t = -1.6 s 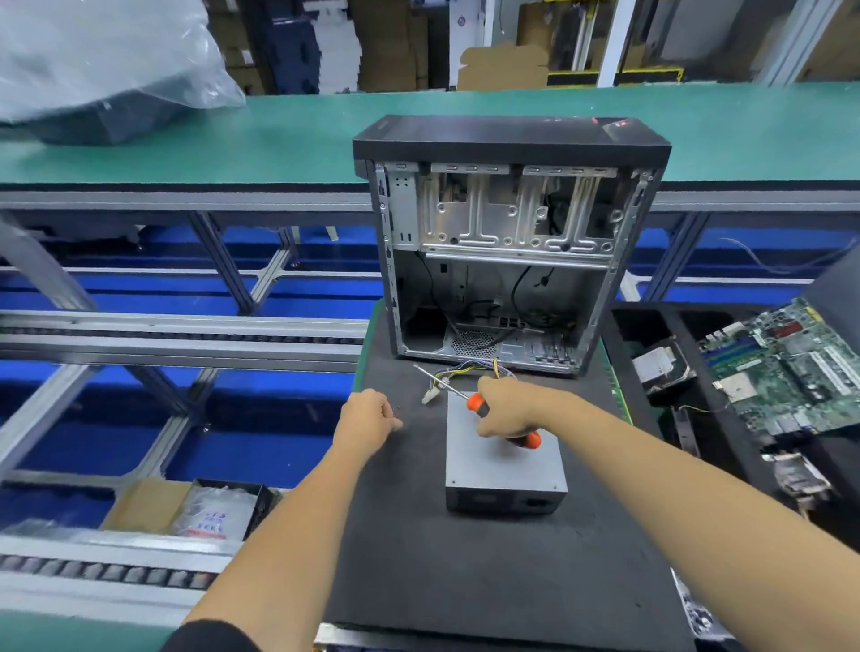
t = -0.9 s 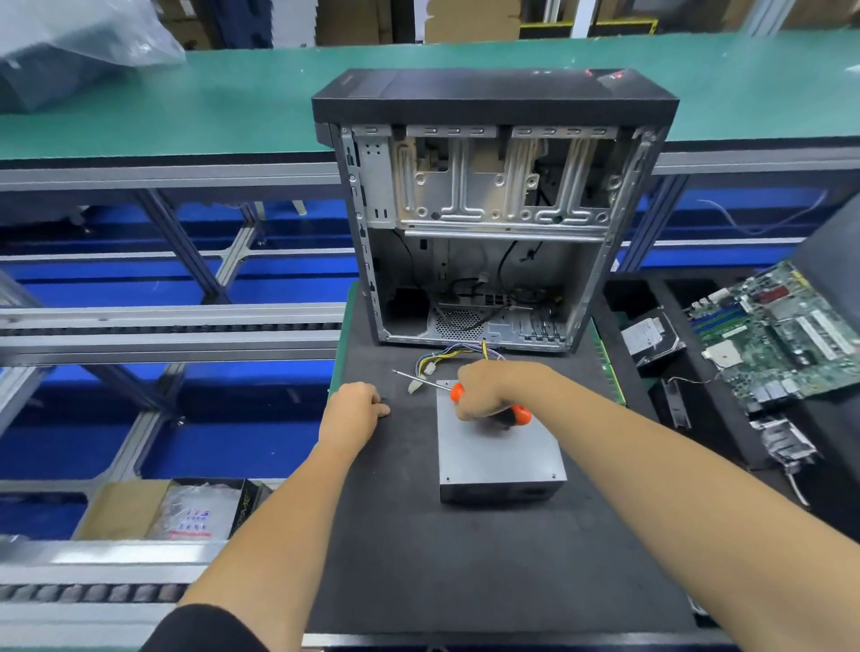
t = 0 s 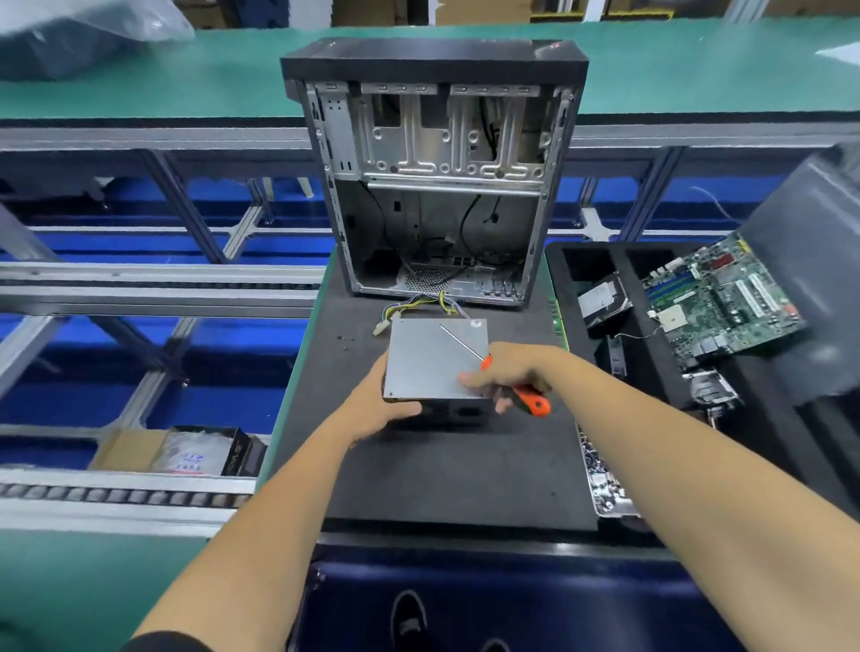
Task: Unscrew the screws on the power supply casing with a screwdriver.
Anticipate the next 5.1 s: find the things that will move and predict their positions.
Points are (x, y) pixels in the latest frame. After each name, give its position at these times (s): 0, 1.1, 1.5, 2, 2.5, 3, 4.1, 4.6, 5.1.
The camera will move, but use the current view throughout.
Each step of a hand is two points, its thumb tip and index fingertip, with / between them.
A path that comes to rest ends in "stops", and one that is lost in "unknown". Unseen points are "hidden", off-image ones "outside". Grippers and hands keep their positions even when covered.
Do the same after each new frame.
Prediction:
orange and black screwdriver: (497, 372) (518, 316) (497, 272) (434, 259) (415, 253) (411, 253) (390, 245) (400, 246) (395, 249)
grey metal power supply: (437, 370) (452, 351) stops
left hand: (419, 410)/(403, 347) (422, 314)/(399, 355) (407, 304)/(416, 306) (406, 309)/(409, 296) (403, 308)/(405, 307) (407, 309)/(405, 305) (406, 305)/(401, 308) stops
right hand: (462, 387)/(486, 386) (480, 327)/(510, 334) (495, 286)/(490, 275) (430, 262)/(432, 252) (405, 228)/(421, 223) (403, 230)/(418, 225) (368, 213)/(396, 222) (400, 234)/(391, 231) (374, 205)/(391, 207)

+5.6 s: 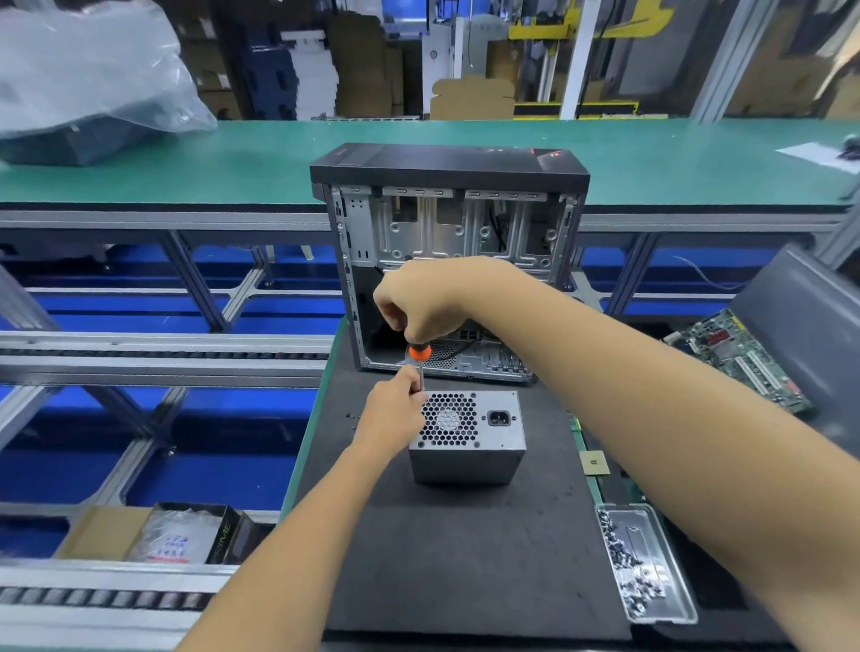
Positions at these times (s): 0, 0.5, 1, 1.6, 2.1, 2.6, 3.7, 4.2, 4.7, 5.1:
right hand: (414, 323)/(409, 327) (384, 311)/(411, 309) (408, 324)/(390, 315) (416, 313)/(433, 308) (398, 296)/(421, 303) (428, 331)/(410, 320) (382, 294)/(423, 301) (417, 323)/(404, 321) (408, 317)/(404, 305) (379, 297)/(415, 294)

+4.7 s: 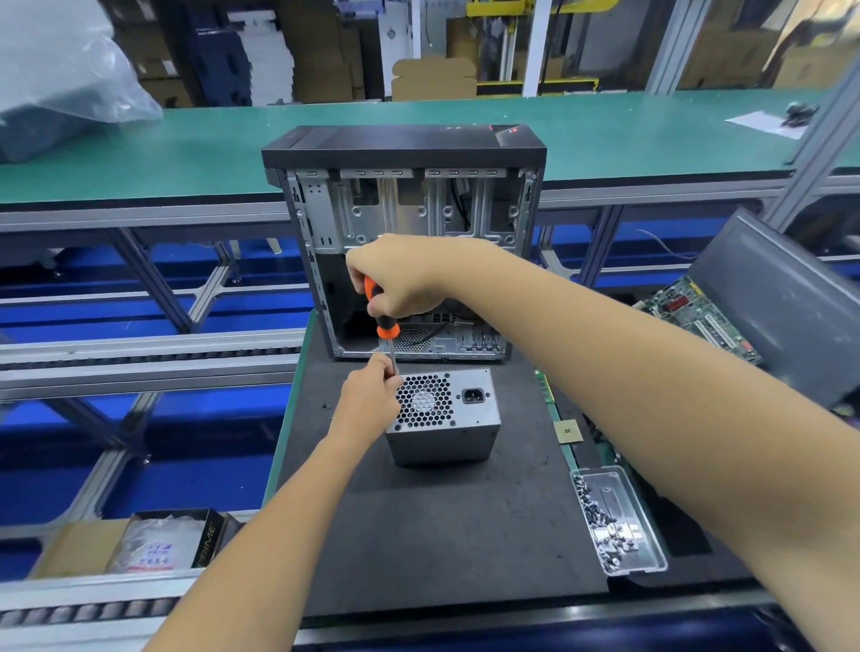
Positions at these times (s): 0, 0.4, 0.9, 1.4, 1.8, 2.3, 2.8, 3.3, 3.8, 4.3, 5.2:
right hand: (373, 300)/(368, 288) (341, 281)/(378, 276) (341, 301)/(373, 285) (376, 315)/(367, 297) (374, 302)/(363, 280) (382, 297)/(383, 301) (376, 312)/(374, 286) (386, 305)/(375, 289) (381, 300)/(367, 291) (373, 307)/(376, 296) (384, 301)/(377, 288)

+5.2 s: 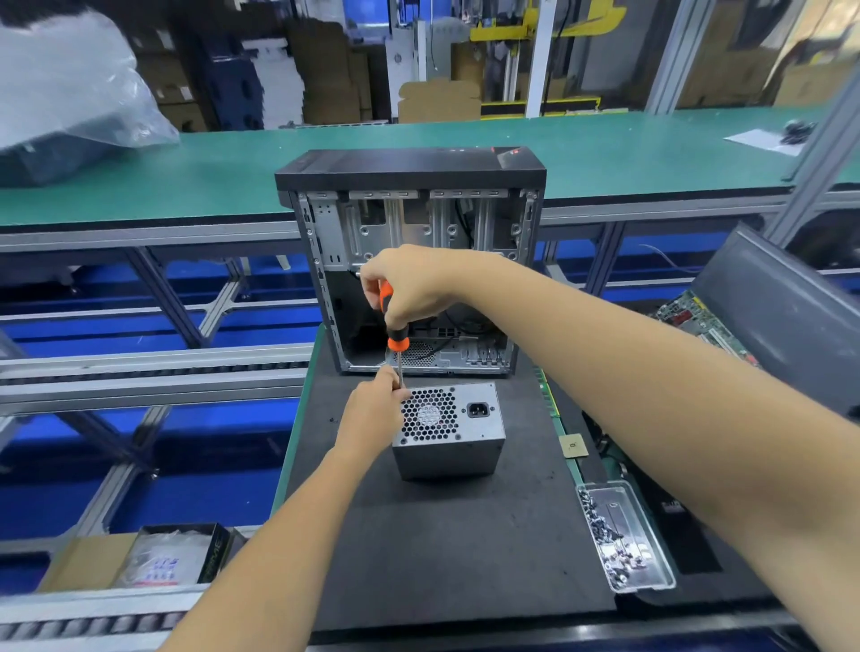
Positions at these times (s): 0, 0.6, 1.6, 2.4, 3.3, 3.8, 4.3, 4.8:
orange and black screwdriver: (396, 337) (400, 342) (443, 338) (410, 381) (408, 380) (410, 367) (452, 325) (469, 339)
left hand: (400, 388)/(393, 395) (397, 386)/(394, 392) (400, 381)/(397, 386) (323, 429)/(339, 427) (333, 430)/(345, 428) (302, 407)/(315, 399) (427, 373)/(428, 372) (450, 382)/(454, 388)
right hand: (391, 317)/(384, 304) (388, 323)/(395, 309) (442, 331)/(468, 323) (420, 389)/(421, 376) (425, 388)/(417, 376) (416, 378)/(425, 369) (440, 315)/(456, 300) (459, 321)/(475, 316)

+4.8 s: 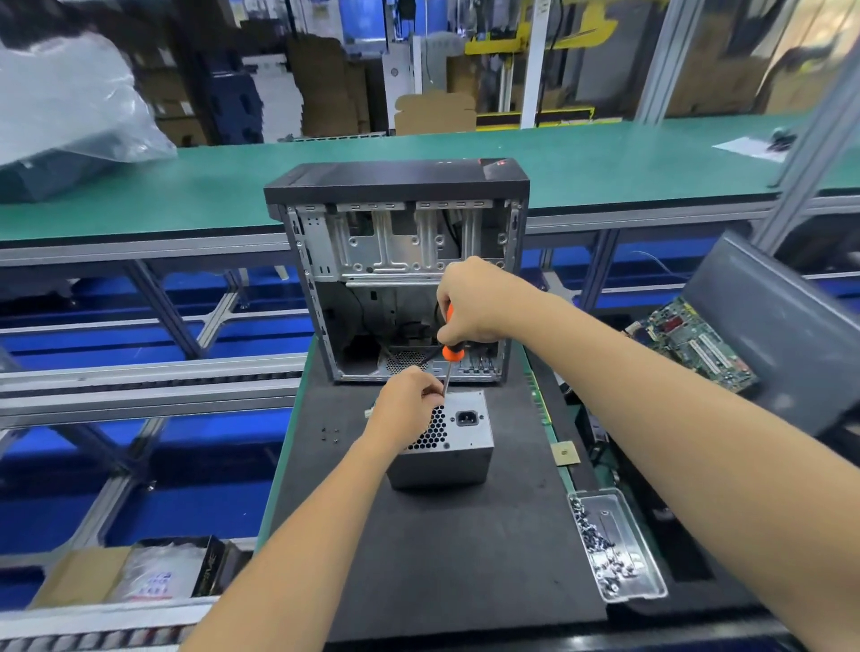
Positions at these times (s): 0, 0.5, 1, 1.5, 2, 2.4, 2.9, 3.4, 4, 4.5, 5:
orange and black screwdriver: (454, 348) (449, 350) (442, 347) (439, 349) (443, 349) (439, 348) (447, 344) (437, 345) (444, 346) stops
right hand: (443, 331)/(460, 326) (440, 313)/(451, 301) (430, 322)/(442, 314) (428, 333)/(443, 322) (427, 332)/(448, 317) (422, 328)/(439, 334) (421, 297)/(436, 298) (392, 298)/(435, 309) (410, 299)/(435, 302) (403, 301)/(447, 312) (428, 303)/(443, 316)

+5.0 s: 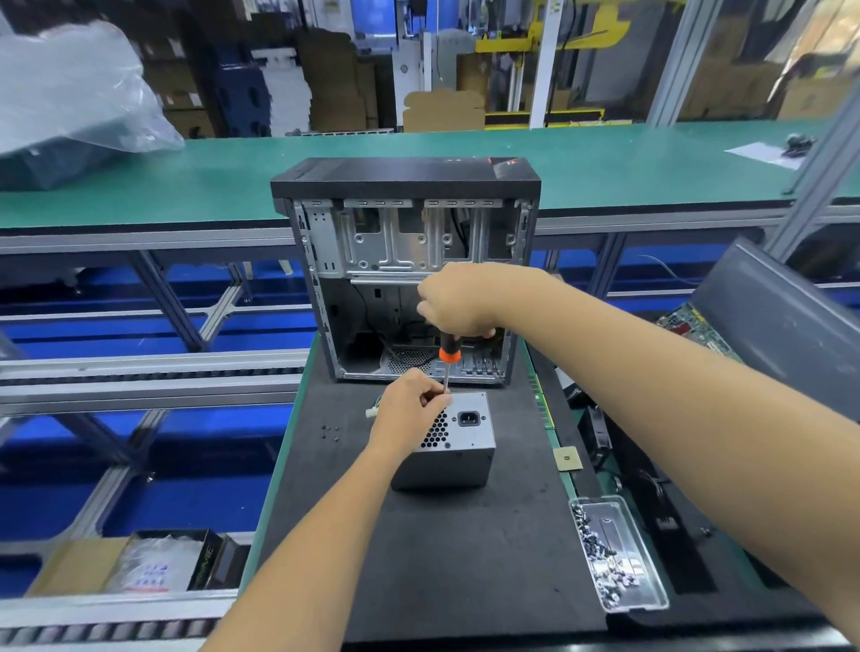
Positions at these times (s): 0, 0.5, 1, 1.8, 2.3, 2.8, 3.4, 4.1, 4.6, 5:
right hand: (434, 304)/(449, 317) (428, 297)/(447, 311) (407, 301)/(447, 307) (432, 322)/(419, 314) (428, 317)/(426, 308) (422, 313)/(433, 314) (422, 337)/(421, 315) (432, 337)/(430, 316) (438, 331)/(428, 303) (430, 308)/(440, 311)

